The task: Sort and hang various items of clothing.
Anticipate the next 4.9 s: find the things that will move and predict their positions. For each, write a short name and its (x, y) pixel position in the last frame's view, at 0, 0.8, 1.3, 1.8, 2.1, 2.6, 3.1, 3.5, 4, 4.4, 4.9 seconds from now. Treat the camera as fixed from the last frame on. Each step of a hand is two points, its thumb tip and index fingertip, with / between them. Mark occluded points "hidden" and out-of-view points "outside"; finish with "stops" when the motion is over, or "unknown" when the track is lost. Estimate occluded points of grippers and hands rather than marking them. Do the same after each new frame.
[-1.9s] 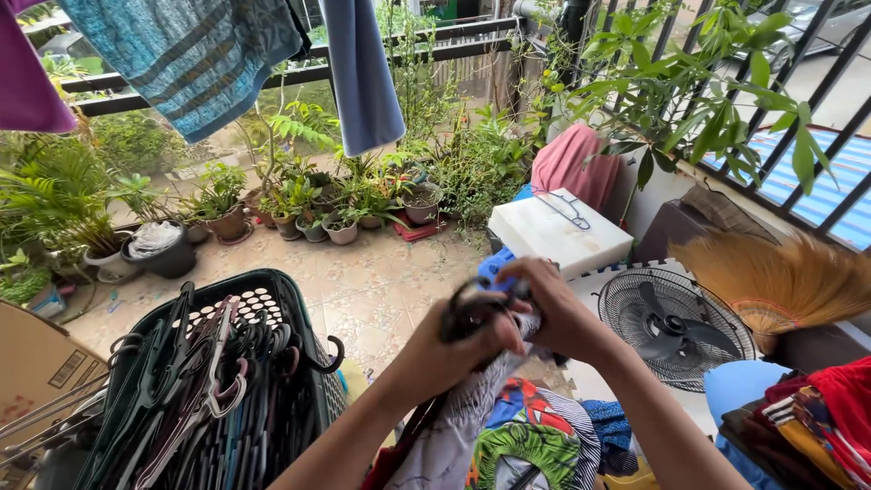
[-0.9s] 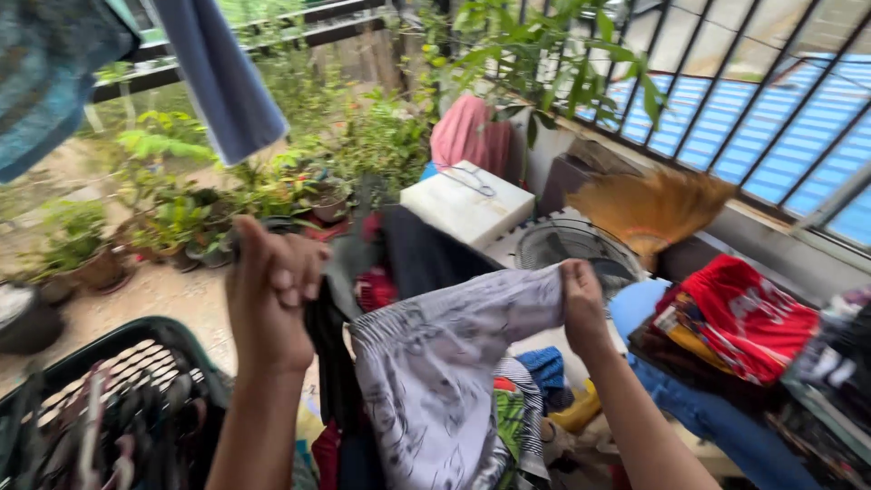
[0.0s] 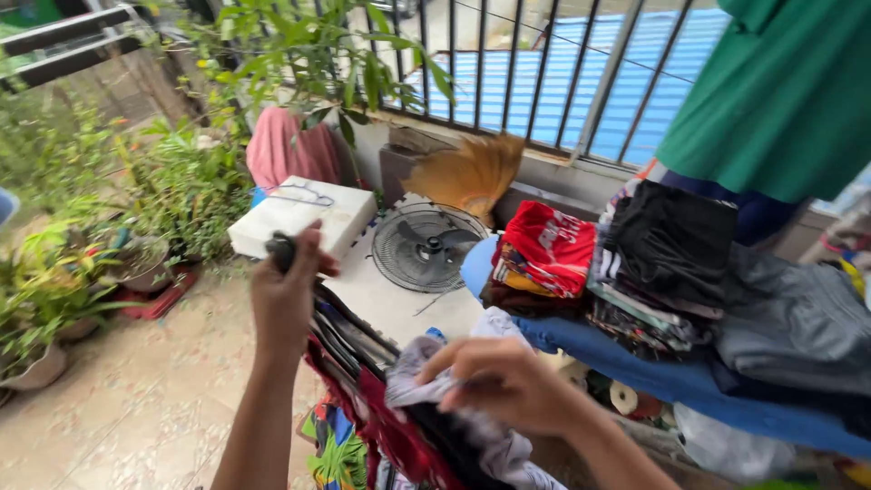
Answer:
white cartoon-print shorts: (470, 415) (784, 218) outside stops
black shorts: (442, 436) (616, 305) (779, 231) (751, 217) (736, 210) (714, 199) (655, 262) (618, 232) (713, 180) (666, 250) (849, 138)
red cherry-print shorts: (381, 429) (509, 290) (663, 241) (625, 251) (627, 249) (598, 254) (566, 275) (555, 258) (611, 232) (590, 247) (650, 229)
bunch of black hangers: (333, 320) (526, 235) (639, 161) (632, 153) (587, 167) (544, 153) (510, 160) (517, 178) (543, 133) (505, 142) (638, 142)
left hand: (324, 245)/(328, 233) (526, 155)/(531, 153) (644, 86)/(626, 81) (653, 78)/(625, 87) (594, 99)/(579, 103) (540, 87)/(533, 110) (515, 24)/(531, 54) (480, 65)/(517, 101) (480, 1)/(528, 44) (483, 26)/(502, 23) (637, 50)/(616, 80)
right hand: (447, 404)/(468, 390) outside/(849, 116) (746, 175)/(743, 171) (706, 174)/(707, 172) (696, 189)/(702, 188) (744, 171)/(735, 176) (656, 181)/(641, 187) (567, 164)/(565, 144) (710, 106)/(684, 102) (751, 146)/(772, 149) (750, 164)/(776, 140)

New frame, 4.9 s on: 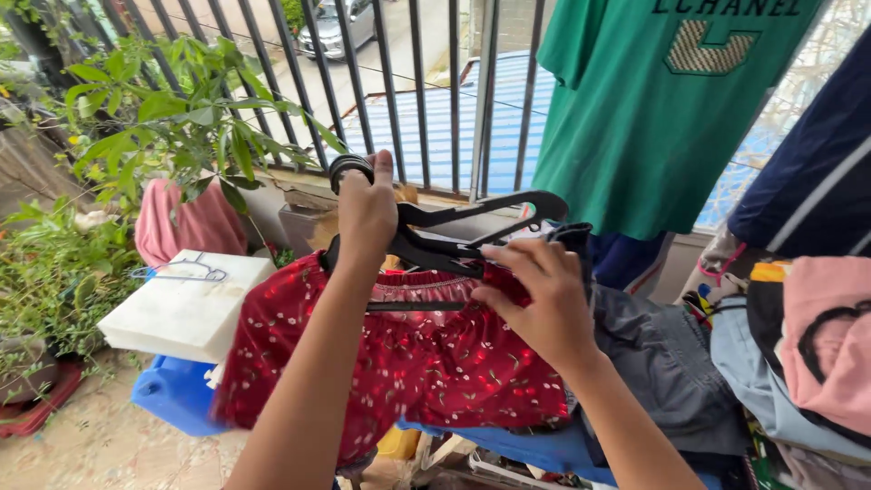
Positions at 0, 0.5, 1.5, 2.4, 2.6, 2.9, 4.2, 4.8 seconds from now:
red cherry-print shorts: (401, 354) (416, 354) (506, 310) hidden hidden hidden hidden (500, 361)
bunch of black hangers: (415, 238) (395, 239) (299, 339) outside outside outside outside hidden
left hand: (382, 147)/(383, 173) (363, 155)/(364, 199) (220, 189)/(258, 198) outside outside outside outside outside
right hand: (474, 283)/(495, 255) (506, 263)/(508, 263) (598, 85)/(616, 83) outside outside outside outside outside

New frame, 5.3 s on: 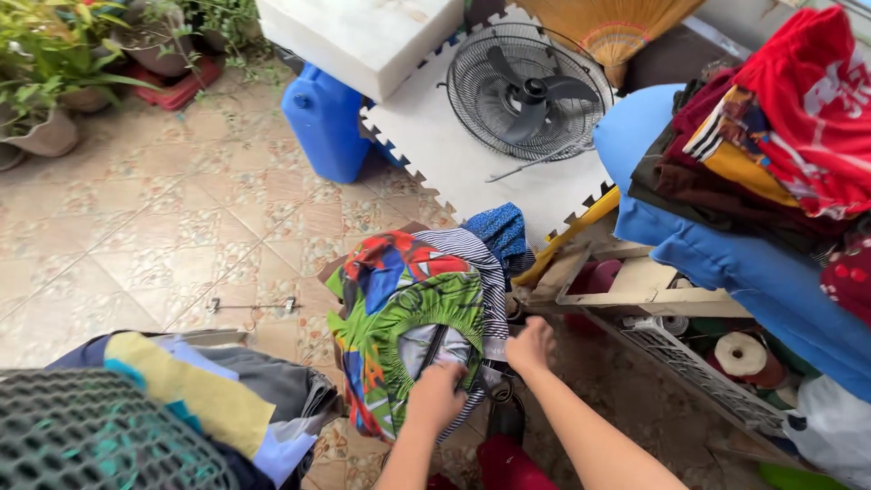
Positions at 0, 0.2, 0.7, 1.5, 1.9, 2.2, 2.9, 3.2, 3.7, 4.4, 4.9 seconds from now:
blue patterned shorts: (498, 234) (498, 234) (498, 234) (498, 234) (498, 234) (452, 263) (595, 489) hidden outside hidden hidden
brown garment: hidden hidden hidden hidden (436, 322) (376, 304) hidden hidden hidden hidden hidden
black-and-white striped shirt: (476, 279) (476, 279) (480, 282) (407, 236) (421, 249) (333, 224) (350, 285) (440, 199) (451, 233) (558, 130) outside
green multicolored cartoon shorts: (408, 327) (408, 327) (406, 313) (377, 259) (377, 267) (310, 210) hidden hidden hidden hidden outside
bunch of black and blue hangers: (470, 374) (483, 364) (477, 340) (406, 286) (400, 296) (319, 265) hidden hidden hidden hidden hidden
left hand: (461, 395)/(463, 371) (485, 391)/(492, 375) (495, 363)/(491, 344) (416, 303)/(414, 290) (414, 301)/(416, 302) (319, 260)/(327, 259) unknown
right hand: (511, 341)/(531, 321) (515, 349)/(531, 345) (527, 333)/(526, 351) (429, 292)/(417, 290) (493, 298)/(507, 307) (490, 272)/(482, 278) unknown

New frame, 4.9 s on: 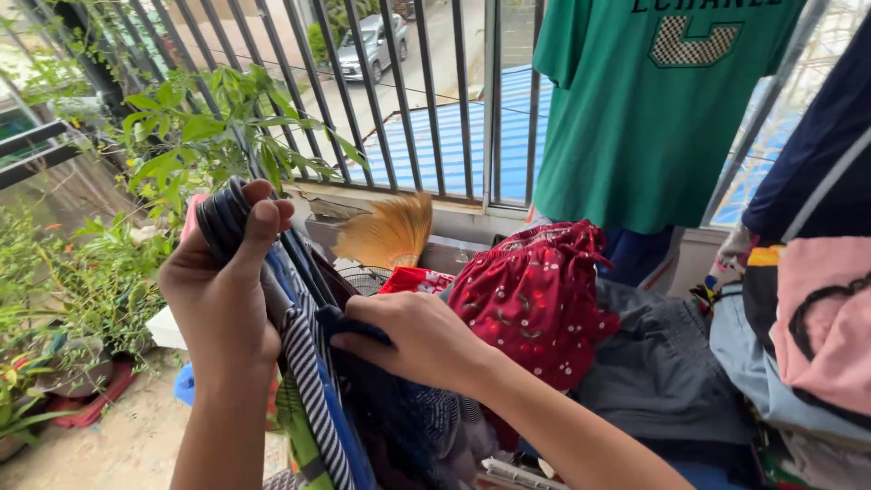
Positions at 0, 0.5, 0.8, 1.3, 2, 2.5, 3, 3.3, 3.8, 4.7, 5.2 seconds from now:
blue patterned shorts: (415, 415) (533, 270) (517, 324) (487, 304) stops
brown garment: (340, 293) (385, 365) (405, 399) (367, 307) (369, 333) (383, 293) (379, 347) (390, 350) (425, 320) (403, 339) (430, 325)
black-and-white striped shirt: (310, 381) (363, 364) (321, 340) (319, 319) (330, 297) (334, 291) (325, 305) (342, 291) (394, 300) (387, 293) (414, 290)
green multicolored cartoon shorts: (299, 429) (325, 384) (306, 365) (267, 358) (272, 360) (294, 350) (310, 340) (326, 328) (334, 321) (308, 304) (321, 320)
bunch of black and blue hangers: (265, 252) (244, 255) (282, 246) (311, 210) (329, 227) (305, 217) (281, 219) (285, 221) (325, 203) (319, 210) (315, 216)
left hand: (265, 208)/(258, 193) (200, 186)/(210, 197) (238, 169)/(251, 175) (271, 178)/(286, 194) (297, 180)/(303, 213) (253, 166)/(272, 186) (204, 149)/(233, 146) (245, 155)/(260, 158) (309, 152)/(294, 142) (322, 175)/(312, 137) (310, 179)/(299, 145)
right hand: (339, 345)/(363, 322) (610, 104)/(591, 120) (519, 251)/(540, 219) (442, 221)/(435, 198) (424, 240)/(427, 231) (418, 233)/(420, 226) (363, 324)/(353, 295) (369, 320)/(371, 312) (427, 264)/(426, 264) (451, 238)/(441, 241) (460, 247)/(447, 253)

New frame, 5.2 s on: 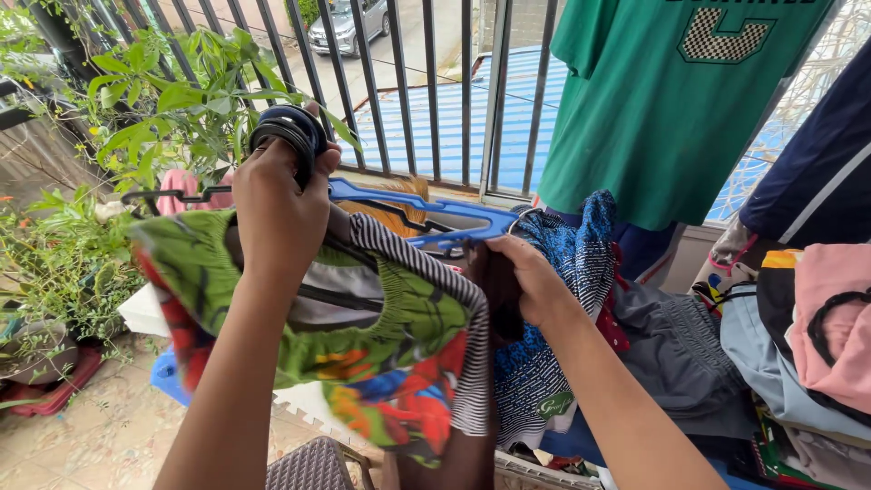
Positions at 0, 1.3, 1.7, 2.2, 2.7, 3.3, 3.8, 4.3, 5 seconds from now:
brown garment: (483, 340) (445, 363) (495, 321) (489, 326) (474, 339) stops
black-and-white striped shirt: (449, 293) (345, 335) (308, 352) (333, 346) (338, 328) (290, 308) (311, 304) (327, 338) (383, 290)
green multicolored cartoon shorts: (340, 327) (319, 372) (280, 376) (234, 423) (149, 448) (23, 485) outside (59, 469) (242, 345)
bunch of black and blue hangers: (333, 201) (257, 201) (273, 229) (308, 252) (283, 253) (166, 263) (125, 259) (213, 275) (209, 224)
left hand: (329, 156)/(317, 113) (232, 149)/(251, 147) (235, 147)/(259, 155) (248, 139)/(267, 180) (159, 193)/(176, 258) outside/(24, 249) outside (48, 206)/(76, 271) (94, 161)/(116, 172)
right hand: (490, 240)/(474, 247) (455, 221)/(444, 233) (646, 74)/(647, 73) (502, 260)/(529, 225) (417, 199)/(414, 169) (476, 152)/(468, 152) (521, 143)/(509, 143) (408, 179)/(391, 167) (445, 156)/(438, 163)

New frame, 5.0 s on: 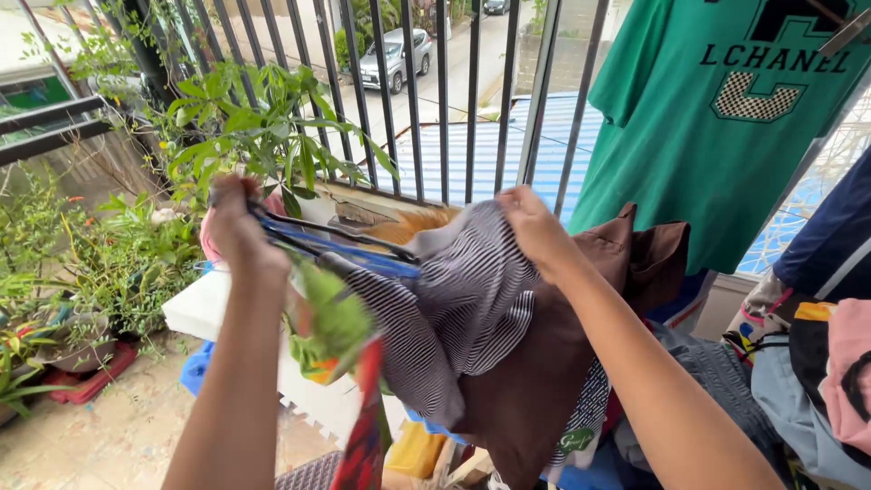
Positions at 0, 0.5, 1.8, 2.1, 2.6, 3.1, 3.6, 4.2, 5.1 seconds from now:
black-and-white striped shirt: (449, 306) (551, 360) (642, 325) (642, 325) (642, 325) (642, 325) (642, 325) hidden hidden
green multicolored cartoon shorts: (333, 340) (316, 346) (439, 321) (453, 314) (479, 319) (544, 320) (555, 341) hidden hidden
bunch of black and blue hangers: (299, 234) (263, 250) (382, 243) (396, 189) (321, 129) (311, 247) (273, 361) outside outside
left hand: (222, 173)/(236, 183) (205, 192)/(208, 204) (418, 204)/(407, 214) (338, 173)/(347, 183) (246, 133)/(266, 135) (264, 180)/(264, 185) (306, 301)/(310, 301) outside outside
right hand: (513, 191)/(504, 197) (652, 251)/(636, 247) (525, 251)/(526, 250) (539, 241)/(535, 250) (535, 237)/(524, 239) (631, 218)/(670, 207) (307, 384)/(310, 355) outside outside

